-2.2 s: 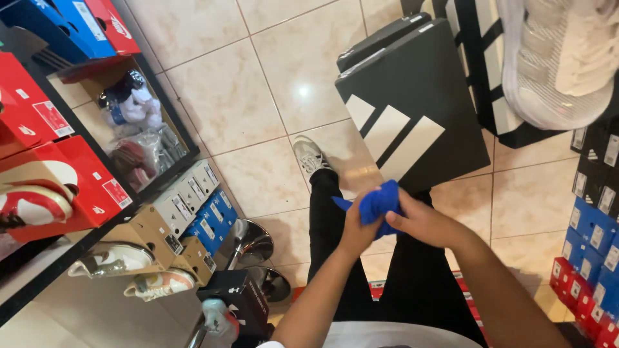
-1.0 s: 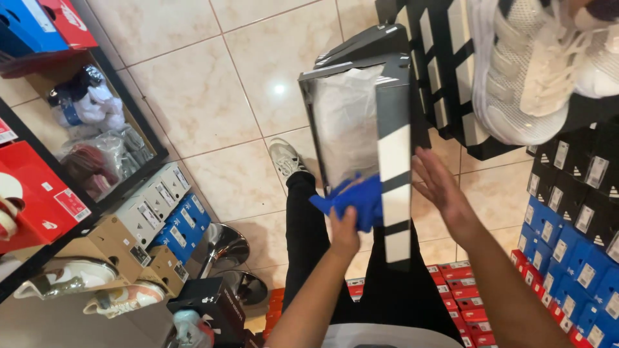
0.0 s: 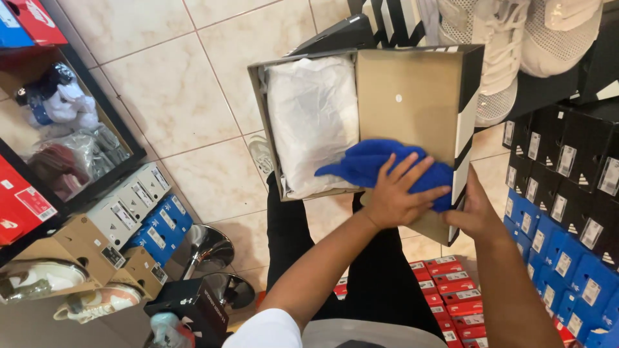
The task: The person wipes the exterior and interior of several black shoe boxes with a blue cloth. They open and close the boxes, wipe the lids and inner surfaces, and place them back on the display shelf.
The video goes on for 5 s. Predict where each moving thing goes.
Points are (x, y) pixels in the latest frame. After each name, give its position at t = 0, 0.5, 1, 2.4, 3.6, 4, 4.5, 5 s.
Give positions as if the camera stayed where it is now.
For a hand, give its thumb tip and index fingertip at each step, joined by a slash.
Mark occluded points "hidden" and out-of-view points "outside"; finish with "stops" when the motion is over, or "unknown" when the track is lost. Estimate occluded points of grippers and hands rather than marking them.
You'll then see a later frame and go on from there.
blue cloth: (387, 166) (378, 179) (385, 177) (262, 220) outside outside (610, 68) outside
black shoe box with white stripes: (368, 130) (367, 133) (368, 137) (375, 218) outside outside outside outside
left hand: (433, 197)/(447, 177) (422, 214)/(438, 199) (426, 209)/(449, 187) (290, 188)/(282, 189) outside outside outside/(600, 41) outside
right hand: (450, 219)/(445, 158) (452, 219)/(452, 157) (461, 218)/(462, 152) (425, 248)/(439, 221) outside outside outside outside

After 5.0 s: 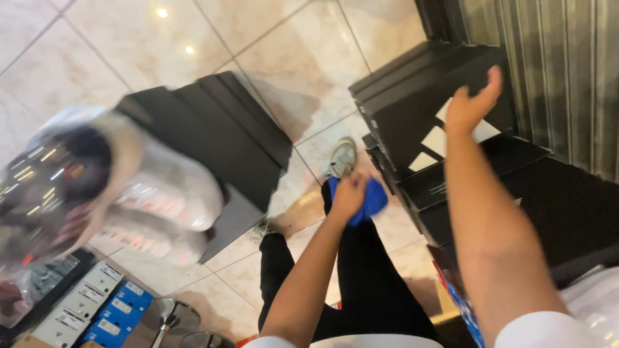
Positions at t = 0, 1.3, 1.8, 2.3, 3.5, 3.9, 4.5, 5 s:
blue cloth: (368, 199) (178, 244) (208, 231) (141, 167) (127, 174) (138, 171) (160, 198) (230, 206)
black shoe box with white stripes: hidden (202, 188) (227, 177) (239, 176) (225, 164) (228, 165) (225, 150) (215, 137)
left hand: (366, 177)/(367, 181) (96, 237)/(90, 226) (129, 186)/(127, 187) (120, 174)/(121, 173) (113, 172)/(121, 168) (111, 171)/(121, 166) (101, 173)/(111, 168) (99, 171)/(108, 166)
right hand: (462, 93)/(492, 69) (171, 263)/(190, 240) (187, 250)/(191, 228) (144, 192)/(127, 165) (149, 192)/(161, 162) (137, 191)/(131, 160) (166, 227)/(147, 202) (210, 215)/(235, 206)

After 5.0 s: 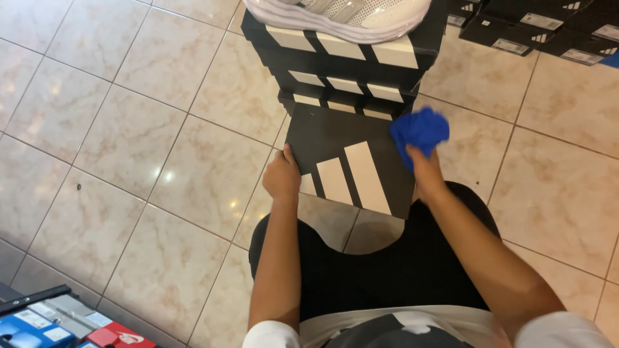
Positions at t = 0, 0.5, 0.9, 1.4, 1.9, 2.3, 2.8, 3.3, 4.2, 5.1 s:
blue cloth: (419, 132) (422, 180) (424, 180) (394, 170) (378, 157) (353, 159) (343, 165) (379, 219) (366, 190) (363, 188)
black shoe box with white stripes: (350, 159) (358, 170) (354, 178) (345, 182) (348, 194) (345, 197) (339, 187) (331, 180) (322, 170) (321, 169)
left hand: (287, 148)/(287, 162) (301, 184)/(295, 193) (302, 192)/(293, 196) (329, 229)/(291, 236) (324, 194)/(294, 174) (323, 190)/(298, 173) (316, 189)/(289, 179) (313, 195)/(283, 194) (323, 206)/(292, 209) (318, 203)/(291, 205)
right hand: (404, 154)/(421, 143) (412, 190)/(425, 176) (414, 187)/(426, 174) (388, 201)/(399, 190) (383, 171)/(388, 169) (367, 160)/(374, 161) (348, 150)/(355, 144) (387, 201)/(392, 189) (351, 173)/(362, 144) (353, 159)/(366, 149)

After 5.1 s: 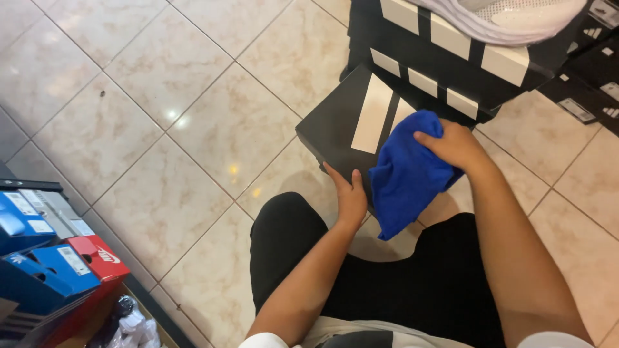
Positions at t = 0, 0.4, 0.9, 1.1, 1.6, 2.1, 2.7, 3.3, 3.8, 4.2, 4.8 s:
blue cloth: (409, 172) (359, 238) (286, 226) (301, 246) (327, 224) (461, 246) (441, 228) (480, 262) hidden hidden hidden
black shoe box with white stripes: (372, 135) (353, 150) (338, 194) (331, 195) (332, 185) (346, 182) (404, 120) (401, 74) hidden hidden hidden
left hand: (356, 171)/(324, 163) (265, 190)/(274, 166) (247, 204)/(239, 199) (246, 212)/(242, 208) (250, 216)/(247, 207) (257, 191)/(261, 173) (341, 86)/(322, 82) (256, 37)/(260, 27) unknown
right hand: (415, 136)/(428, 132) (374, 227)/(366, 208) (284, 215)/(272, 181) (299, 225)/(273, 203) (316, 208)/(294, 181) (493, 241)/(482, 214) (438, 161)/(445, 175) (507, 207)/(452, 213) unknown

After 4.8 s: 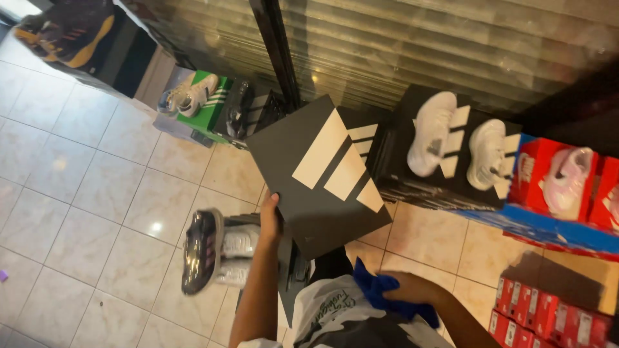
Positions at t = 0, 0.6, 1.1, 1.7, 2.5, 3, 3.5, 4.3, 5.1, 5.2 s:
blue cloth: (387, 293) (369, 177) (374, 156) (373, 140) (375, 169) (403, 207) (369, 308) (324, 279) (331, 264) (341, 268)
black shoe box with white stripes: (319, 176) (400, 111) (405, 110) (401, 106) (405, 107) (398, 105) hidden hidden hidden hidden
black shoe box with white stripes: (290, 285) (290, 285) (290, 285) (290, 285) (290, 285) (290, 285) (290, 285) (295, 275) (317, 263) (312, 264)
left hand: (278, 198)/(286, 183) (370, 104)/(368, 99) (382, 110)/(375, 108) (379, 116)/(372, 114) (376, 114)/(370, 113) (391, 192)/(388, 192) (360, 317)/(358, 308) (297, 296)/(293, 292) (298, 264)/(298, 266) (293, 263)/(294, 265)
right hand: (390, 296)/(377, 280) (393, 159)/(381, 169) (393, 145)/(386, 148) (391, 130)/(386, 136) (388, 158)/(385, 162) (403, 199)/(401, 202) (376, 313)/(372, 296) (328, 300)/(318, 280) (325, 277)/(318, 265) (336, 282)/(329, 269)

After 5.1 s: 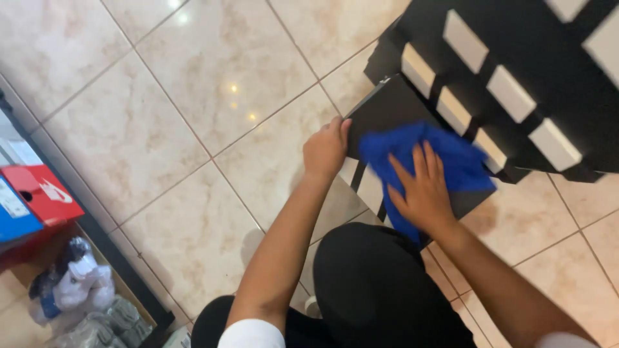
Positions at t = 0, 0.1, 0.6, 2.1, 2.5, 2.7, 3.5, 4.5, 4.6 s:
blue cloth: (421, 169) (434, 187) (416, 185) (443, 166) (428, 175) (437, 179) (502, 219) (315, 116) (346, 160)
black shoe box with white stripes: (411, 155) (398, 148) (402, 164) (400, 162) (406, 148) (408, 142) (420, 143) (417, 142) (416, 138)
left hand: (346, 126)/(338, 128) (340, 118)/(331, 122) (346, 111)/(334, 114) (347, 110)/(334, 120) (343, 112)/(334, 126) (340, 112)/(331, 124) (345, 107)/(337, 111) (331, 136)/(319, 125) (366, 175)/(352, 162)
right hand: (388, 183)/(389, 154) (401, 203)/(406, 174) (389, 214)/(383, 183) (413, 209)/(409, 171) (428, 214)/(401, 186) (426, 227)/(409, 194) (513, 234)/(510, 230) (412, 160)/(417, 124) (410, 157)/(417, 121)

